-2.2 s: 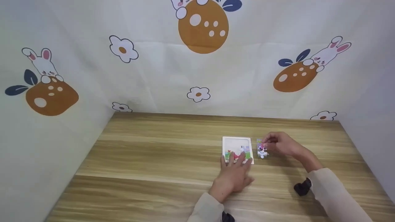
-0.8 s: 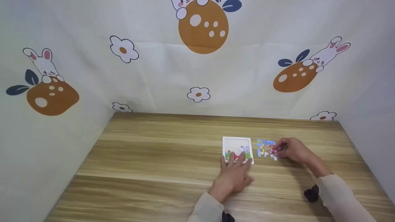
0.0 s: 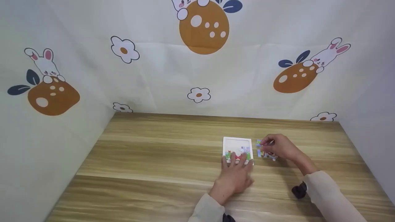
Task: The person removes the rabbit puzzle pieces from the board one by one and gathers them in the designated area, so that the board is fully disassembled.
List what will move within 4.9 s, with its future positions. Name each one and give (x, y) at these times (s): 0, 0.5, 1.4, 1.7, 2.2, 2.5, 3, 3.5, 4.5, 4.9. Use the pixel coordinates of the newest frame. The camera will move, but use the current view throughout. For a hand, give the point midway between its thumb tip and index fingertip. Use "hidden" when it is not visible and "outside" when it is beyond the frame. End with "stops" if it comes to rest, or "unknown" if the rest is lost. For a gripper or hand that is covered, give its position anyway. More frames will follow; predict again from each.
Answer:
pale blue and lilac puzzle piece: (246, 150) (246, 150) (245, 150) (244, 150) (245, 150) (245, 148) (257, 147) (277, 149) (284, 157) (285, 156)
right hand: (259, 149) (246, 149) (243, 151) (243, 150) (245, 150) (246, 147) (259, 147) (277, 148) (283, 159) (283, 159)

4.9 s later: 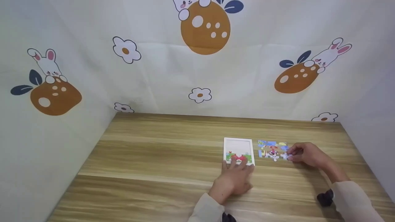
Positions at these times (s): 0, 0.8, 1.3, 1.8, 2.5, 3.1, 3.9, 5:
green corner puzzle piece with orange tab: (230, 157) (230, 157) (230, 157) (230, 157) (230, 157) (230, 157) (230, 156) (266, 164)
right hand: (285, 159) (282, 149) (261, 141) (245, 139) (230, 147) (229, 154) (230, 151) (263, 159)

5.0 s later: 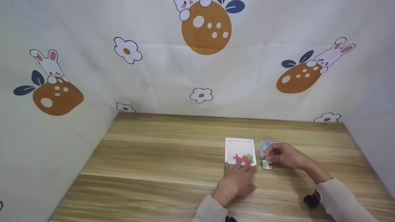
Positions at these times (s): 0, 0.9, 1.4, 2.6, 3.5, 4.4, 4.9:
right hand: (264, 160) (265, 166) (266, 167) (251, 152) (237, 154) (239, 158) (239, 157)

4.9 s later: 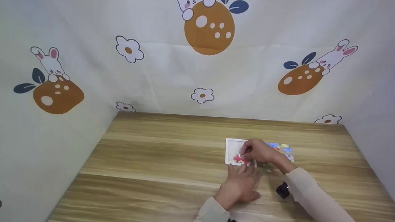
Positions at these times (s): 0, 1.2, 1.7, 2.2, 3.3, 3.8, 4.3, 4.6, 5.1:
red and white puzzle piece: (241, 160) (275, 164) (277, 168) stops
right hand: (240, 158) (274, 161) (277, 166) (277, 170) (259, 153) (252, 151) (255, 156) (254, 156) (245, 160)

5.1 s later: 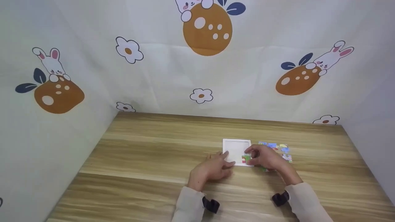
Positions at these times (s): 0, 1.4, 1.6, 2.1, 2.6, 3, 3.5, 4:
green corner puzzle piece with red patch: (246, 159) (269, 158) (267, 159) (270, 159) (275, 159) (288, 166) (291, 169) (289, 169)
right hand: (244, 160) (267, 155) (267, 156) (270, 156) (275, 156) (286, 161) (288, 166) (288, 166)

